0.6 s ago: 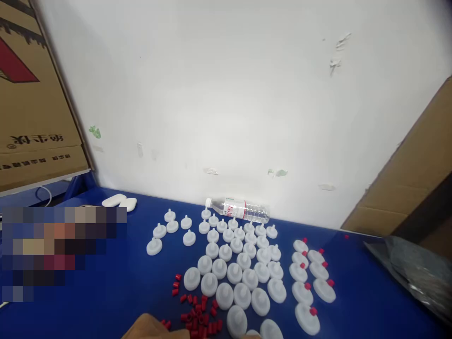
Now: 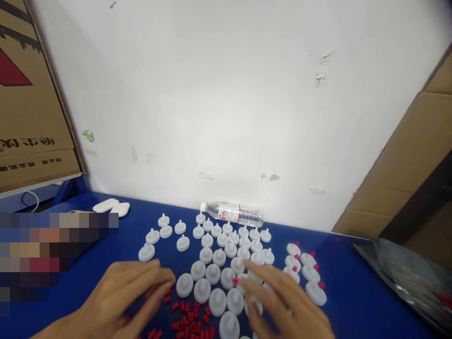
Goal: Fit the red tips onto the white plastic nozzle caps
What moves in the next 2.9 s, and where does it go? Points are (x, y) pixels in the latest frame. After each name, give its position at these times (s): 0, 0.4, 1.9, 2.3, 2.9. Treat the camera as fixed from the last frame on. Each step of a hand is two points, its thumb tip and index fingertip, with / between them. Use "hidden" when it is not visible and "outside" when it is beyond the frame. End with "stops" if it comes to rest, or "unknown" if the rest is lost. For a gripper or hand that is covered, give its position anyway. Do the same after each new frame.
white nozzle cap with red tip: hidden (295, 243) (284, 252) (283, 254) hidden
left hand: (162, 286)/(173, 282) (175, 268)/(174, 271) unknown

